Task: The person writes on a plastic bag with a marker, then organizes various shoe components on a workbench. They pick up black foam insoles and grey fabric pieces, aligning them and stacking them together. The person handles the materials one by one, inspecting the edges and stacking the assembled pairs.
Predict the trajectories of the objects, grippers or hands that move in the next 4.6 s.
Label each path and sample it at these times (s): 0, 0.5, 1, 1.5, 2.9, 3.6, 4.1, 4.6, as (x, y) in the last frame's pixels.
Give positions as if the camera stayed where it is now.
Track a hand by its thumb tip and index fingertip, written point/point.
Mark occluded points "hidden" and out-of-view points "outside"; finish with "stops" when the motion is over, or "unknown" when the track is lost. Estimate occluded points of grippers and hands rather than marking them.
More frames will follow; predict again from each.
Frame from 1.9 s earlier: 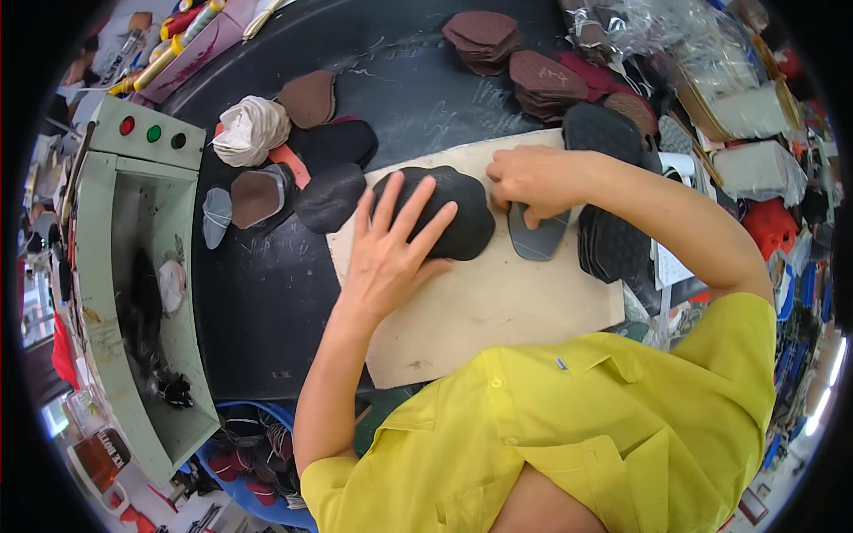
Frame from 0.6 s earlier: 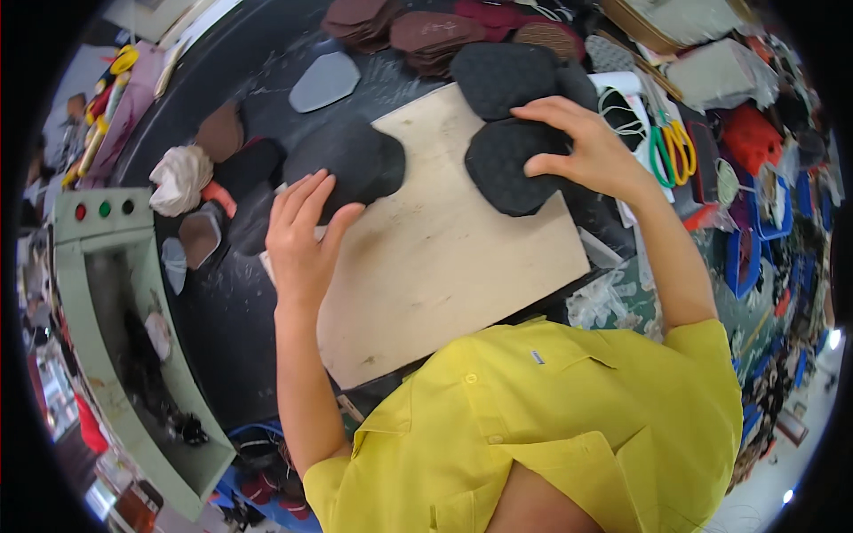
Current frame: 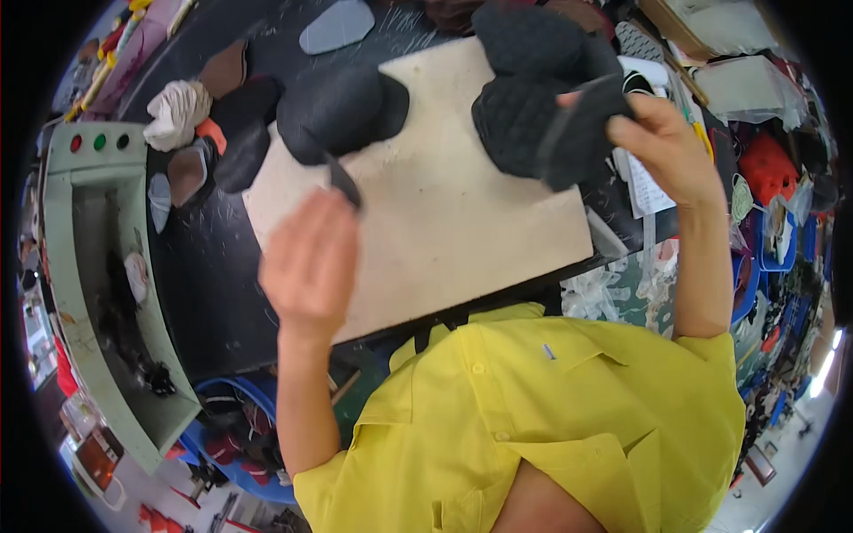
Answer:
black quilted foam pad: (582, 132) (483, 240) (435, 252) (442, 252) (249, 312) stops
black quilted foam pad: (517, 124) (517, 124) (517, 124) (517, 124) (527, 124) (564, 120) (423, 252) (415, 255)
thin black fabric piece: (341, 180) (378, 247) (378, 247) (378, 247) hidden hidden hidden hidden
thin black fabric piece: hidden hidden hidden hidden (332, 100) (335, 115) (417, 219) (417, 219)
left hand: (350, 229)/(346, 214) (397, 329)/(388, 318) (397, 318)/(387, 315) (415, 321)/(402, 299) (231, 307)/(206, 301) (317, 198)/(315, 176) (398, 324)/(392, 316) (392, 321)/(393, 298)
right hand: (604, 126)/(583, 112) (497, 232)/(496, 221) (439, 250)/(445, 244) (439, 252)/(446, 244) (558, 117)/(561, 74) (591, 105)/(582, 82) (436, 244)/(438, 237) (425, 248)/(430, 241)

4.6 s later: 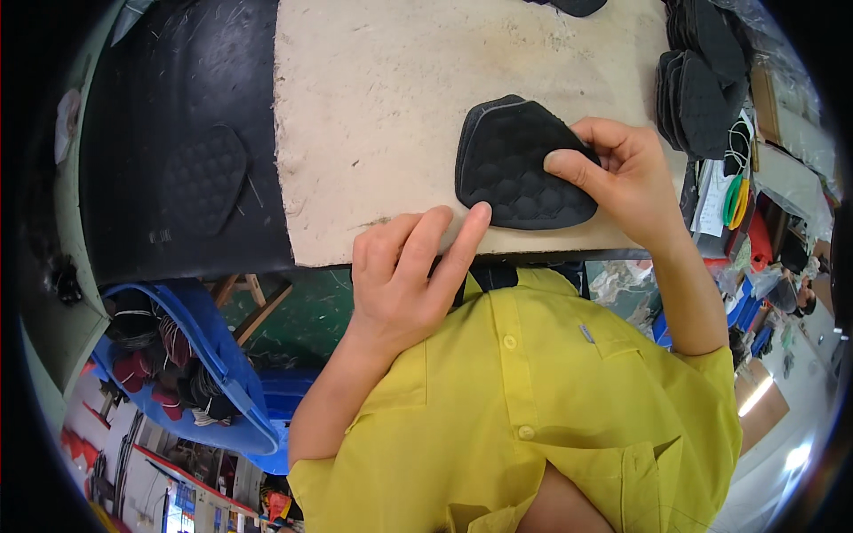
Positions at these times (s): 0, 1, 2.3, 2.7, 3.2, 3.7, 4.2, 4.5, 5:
black quilted foam pad: (529, 165) (509, 163) (532, 196) (217, 182) stops
black quilted foam pad: (696, 104) (696, 104) (696, 104) (696, 104) (691, 104) (689, 102) (697, 108) (768, 168) (551, 173)
thin black fabric piece: (477, 117) (477, 117) (528, 200) hidden hidden hidden hidden hidden hidden
left hand: (442, 245)/(470, 213) (479, 200)/(528, 171) (496, 213)/(490, 197) (197, 206)/(153, 195) (433, 234)/(406, 173) (458, 258)/(456, 226) (433, 245)/(445, 235) (447, 273)/(448, 252) (450, 253)/(444, 245)
right hand: (548, 162)/(545, 156) (561, 165)/(573, 166) (567, 220)/(598, 142) (709, 120)/(726, 99) (697, 117)/(728, 94) (699, 109)/(729, 93) (709, 107)/(724, 95) (777, 153)/(769, 124) (578, 170)/(575, 162)

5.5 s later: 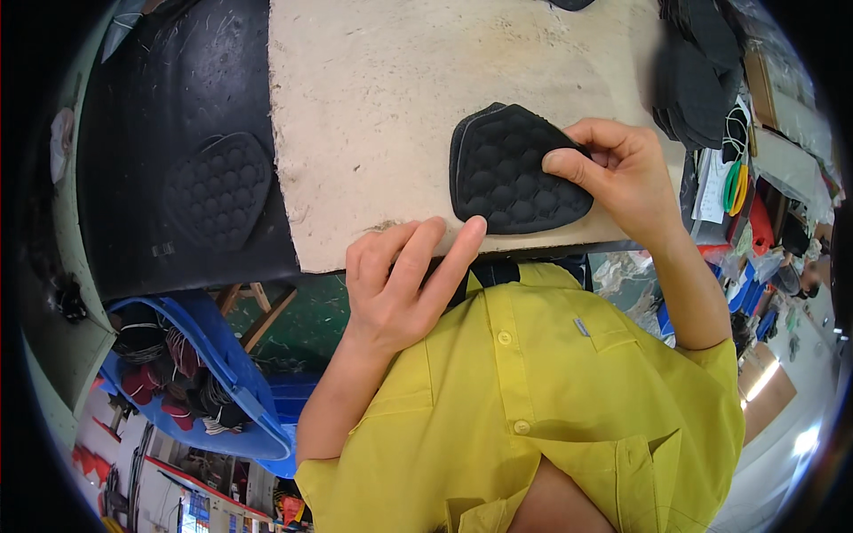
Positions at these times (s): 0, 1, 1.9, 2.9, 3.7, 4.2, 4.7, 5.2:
black quilted foam pad: (522, 169) (497, 175) (241, 196) (241, 196) (241, 196) (241, 196) (241, 196) hidden
black quilted foam pad: (693, 91) (693, 91) (685, 95) (515, 174) (498, 175) (487, 199) (491, 285) (240, 195)
thin black fabric piece: hidden hidden (486, 176) (486, 176) (486, 176) (501, 173) (507, 302) hidden
left hand: (448, 248)/(466, 228) (485, 210)/(518, 169) (204, 216)/(171, 202) (446, 246)/(453, 232) (491, 208)/(490, 166) (489, 236)/(444, 154) (473, 292)/(487, 276) (242, 204)/(213, 186)
right hand: (545, 161)/(546, 155) (549, 164)/(561, 163) (699, 107)/(727, 82) (529, 173)/(534, 173) (551, 179)/(564, 170) (562, 210)/(585, 200) (554, 287)/(562, 270) (705, 104)/(723, 88)

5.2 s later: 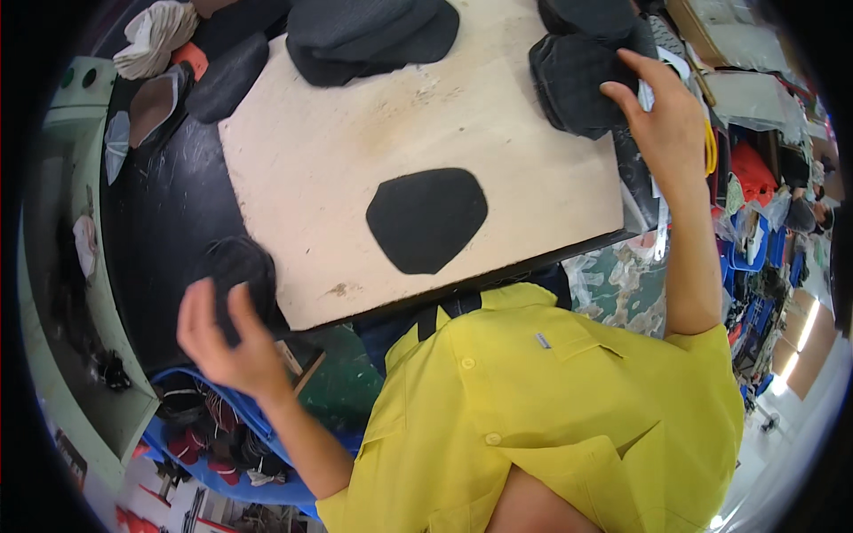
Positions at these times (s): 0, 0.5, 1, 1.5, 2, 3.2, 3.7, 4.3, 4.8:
black quilted foam pad: (584, 84) (525, 171) (437, 213) (431, 213) (427, 216) (229, 289) stops
black quilted foam pad: hidden (541, 82) (541, 82) (541, 82) (541, 82) (576, 87) (593, 89) (431, 213) (427, 208)
left hand: (241, 289)/(217, 280) (382, 285)/(374, 274) (392, 289)/(389, 280) (414, 285)/(405, 252) (414, 260)/(431, 217) (268, 278)/(245, 265) (404, 291)/(399, 274) (397, 284)/(391, 275) (393, 296)/(408, 258)
right hand: (610, 80)/(624, 53) (554, 159)/(545, 134) (445, 199)/(455, 192) (440, 203)/(452, 184) (467, 189)/(482, 191) (600, 81)/(614, 49) (628, 83)/(616, 69) (459, 194)/(460, 186) (452, 191)/(455, 184)

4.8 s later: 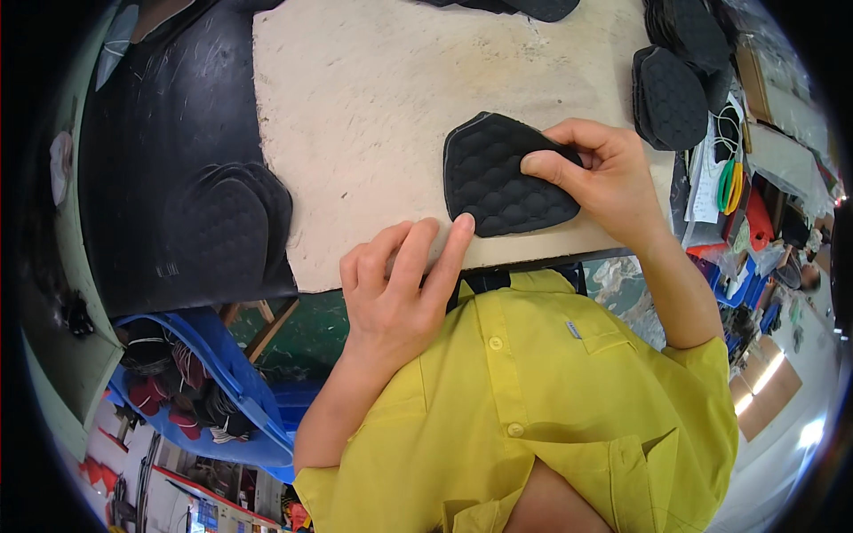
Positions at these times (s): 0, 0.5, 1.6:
black quilted foam pad: (512, 175) (506, 175) (247, 228)
left hand: (427, 262)/(461, 224) (477, 212)/(493, 174) (290, 257)/(225, 218)
right hand: (527, 162)/(528, 155) (548, 168)/(557, 164) outside

